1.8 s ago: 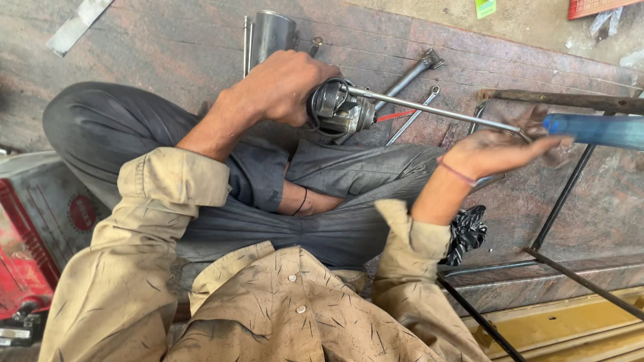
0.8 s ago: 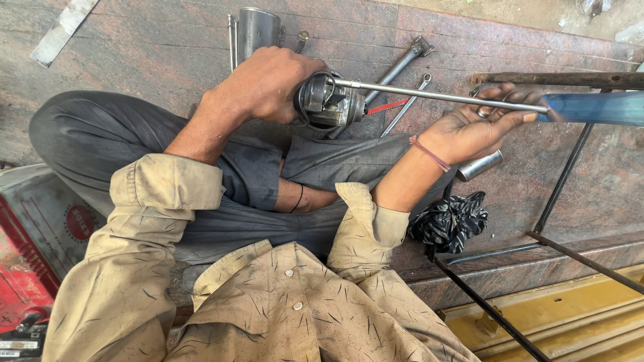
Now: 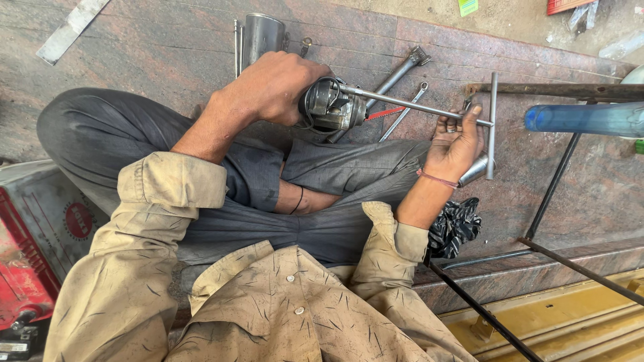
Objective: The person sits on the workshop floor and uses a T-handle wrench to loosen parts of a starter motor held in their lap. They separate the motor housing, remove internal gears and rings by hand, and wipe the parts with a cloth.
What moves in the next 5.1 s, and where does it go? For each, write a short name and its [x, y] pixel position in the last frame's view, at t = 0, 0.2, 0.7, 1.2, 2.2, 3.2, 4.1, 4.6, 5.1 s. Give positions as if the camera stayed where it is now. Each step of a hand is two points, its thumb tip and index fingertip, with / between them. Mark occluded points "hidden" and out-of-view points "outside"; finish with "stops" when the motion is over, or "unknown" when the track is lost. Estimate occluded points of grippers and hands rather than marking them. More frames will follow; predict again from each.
T-handle wrench: [428, 110] [427, 106] [428, 101] [426, 105] [426, 105] [427, 101] stops
right hand: [481, 107]/[476, 102] [479, 105]/[480, 98] [483, 109]/[482, 91] [471, 111]/[480, 99] [473, 105]/[481, 93] [473, 98]/[476, 86] [462, 95]/[466, 90] [471, 91]/[472, 79] [458, 103]/[472, 83]

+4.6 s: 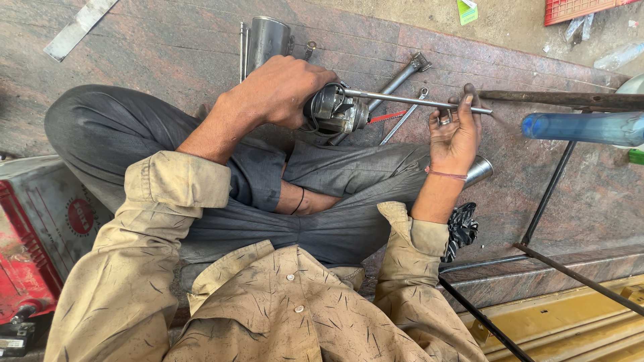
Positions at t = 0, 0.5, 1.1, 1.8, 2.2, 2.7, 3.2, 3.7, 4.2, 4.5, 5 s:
starter motor: [328, 108] [329, 108] [329, 108] [326, 107] [323, 107] [320, 107] [304, 105] [304, 106] [302, 107] [302, 105] [306, 103]
T-handle wrench: [427, 103] [423, 103] [424, 109] [431, 138] [418, 147] [419, 147] [402, 142] [402, 156] [406, 149] [391, 148] [390, 144]
left hand: [296, 111]/[329, 82] [295, 113]/[328, 85] [297, 111]/[327, 85] [294, 113]/[330, 82] [287, 116]/[328, 82] [287, 118]/[324, 82] [271, 114]/[304, 83] [273, 118]/[305, 88] [271, 118]/[304, 86] [270, 120]/[302, 84] [306, 142]/[300, 85]
right hand: [471, 97]/[472, 86] [458, 109]/[471, 89] [515, 128]/[486, 101] [518, 147]/[527, 135] [516, 169]/[522, 145] [525, 171]/[494, 161] [514, 160]/[476, 158] [512, 200]/[474, 183] [499, 191]/[492, 176] [478, 170]/[495, 165] [480, 157]/[493, 155]

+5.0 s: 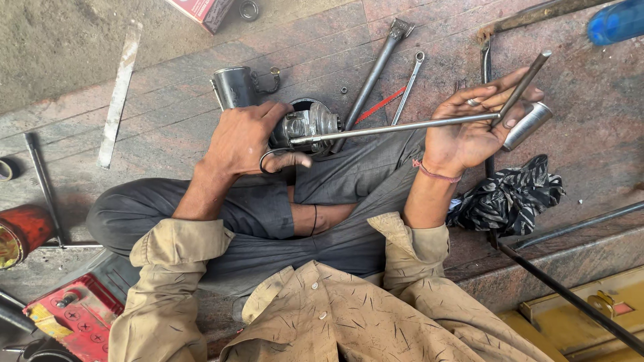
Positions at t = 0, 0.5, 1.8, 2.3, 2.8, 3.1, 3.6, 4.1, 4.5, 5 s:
T-handle wrench: [408, 127] [401, 123] [409, 115] [412, 105] [421, 106] [422, 105] [417, 107] stops
left hand: [308, 164]/[287, 111] [308, 144]/[286, 110] [311, 137]/[290, 109] stops
right hand: [523, 105]/[537, 99] [500, 85]/[492, 96] [500, 85]/[499, 108] [493, 91]/[474, 81] [480, 86]/[475, 82] [476, 94]/[488, 70] [445, 95]/[467, 76] [435, 95]/[454, 79] [438, 104]/[457, 74] [435, 98]/[445, 79]

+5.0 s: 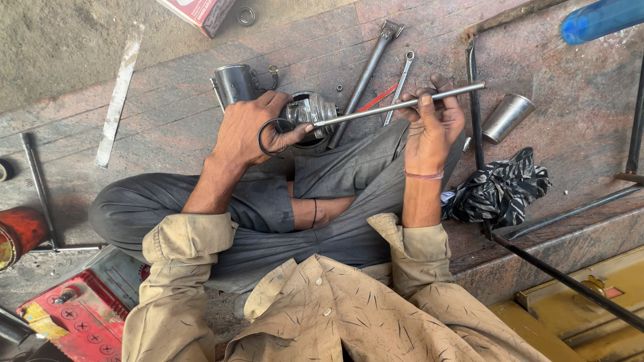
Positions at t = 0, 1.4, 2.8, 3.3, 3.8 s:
right hand: [425, 93]/[433, 76] [429, 91]/[440, 72] [430, 82]/[439, 73] [432, 77]/[436, 78] [428, 87]/[442, 68]

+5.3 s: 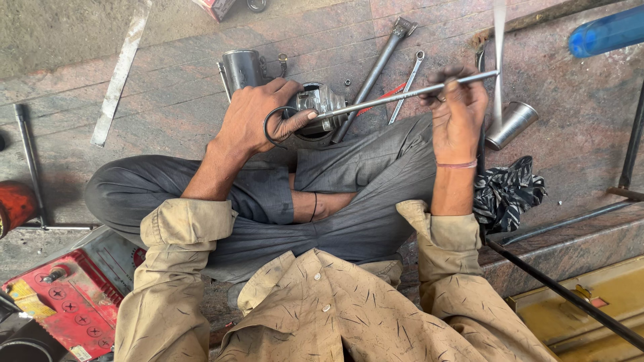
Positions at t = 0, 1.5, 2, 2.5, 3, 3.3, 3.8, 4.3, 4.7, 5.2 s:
starter motor: [308, 106] [307, 106] [307, 106] [311, 107] [315, 107] [316, 106] [309, 104] [312, 111] [315, 115] [313, 118]
T-handle wrench: [415, 94] [416, 97] [416, 98] [429, 100] [386, 192] [362, 231] [364, 153] stops
small bolt: hidden hidden hidden hidden hidden hidden hidden [328, 121] [339, 88] [317, 88]
left hand: [315, 115]/[295, 94] [314, 117]/[295, 93] [316, 116]/[296, 91] [321, 119]/[299, 90] [322, 117]/[307, 85] [322, 112]/[308, 83] [325, 115]/[310, 83] [327, 131]/[308, 89] [329, 142]/[308, 93] [332, 152]/[302, 96]
right hand: [450, 81]/[453, 72] [451, 81]/[462, 74] [450, 95]/[470, 73] [472, 89]/[491, 66] [377, 216]/[387, 203] [352, 206]/[352, 196] [327, 129]/[331, 116] [340, 125]/[343, 115] [357, 90]/[357, 85] [324, 106]/[326, 87]

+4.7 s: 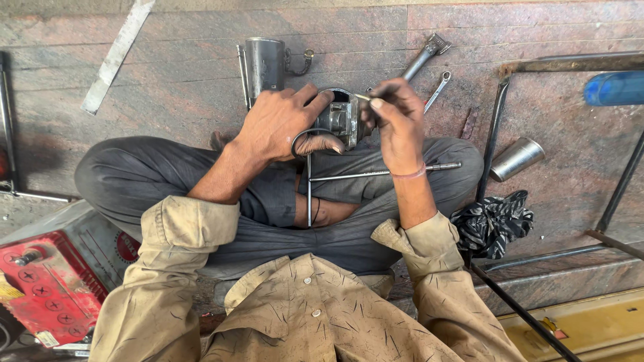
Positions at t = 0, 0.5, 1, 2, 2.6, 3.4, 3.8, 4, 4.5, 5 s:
starter motor: [330, 119] [327, 122] [325, 125] [322, 116] [315, 99] [319, 103] [318, 102] [318, 103] [327, 119] [327, 125]
T-handle wrench: [376, 173] [376, 173] [376, 173] [376, 173] [376, 173] [376, 173] [376, 173] [394, 163] [488, 176] [454, 214]
small bolt: [363, 98] [341, 96] hidden hidden hidden [388, 72] stops
round steel bowl: [339, 99] [339, 99] [339, 99] [339, 99] [365, 97] hidden hidden hidden [305, 96] [305, 96]
left hand: [341, 150]/[326, 93] [341, 160]/[319, 96] [341, 161]/[320, 94] [321, 144]/[310, 96] [315, 141]/[292, 82] [319, 141]/[295, 85] [320, 144]/[297, 86] [318, 146]/[297, 85] [318, 150]/[314, 96] [319, 157]/[321, 104]
right hand: [377, 101]/[379, 95] [341, 111]/[346, 92] [349, 111]/[347, 95] [347, 154]/[374, 117] [348, 134]/[367, 121] [323, 156]/[329, 135] [318, 157]/[336, 132] [336, 174]/[342, 135] [486, 175]/[498, 166] [466, 160]/[490, 145]

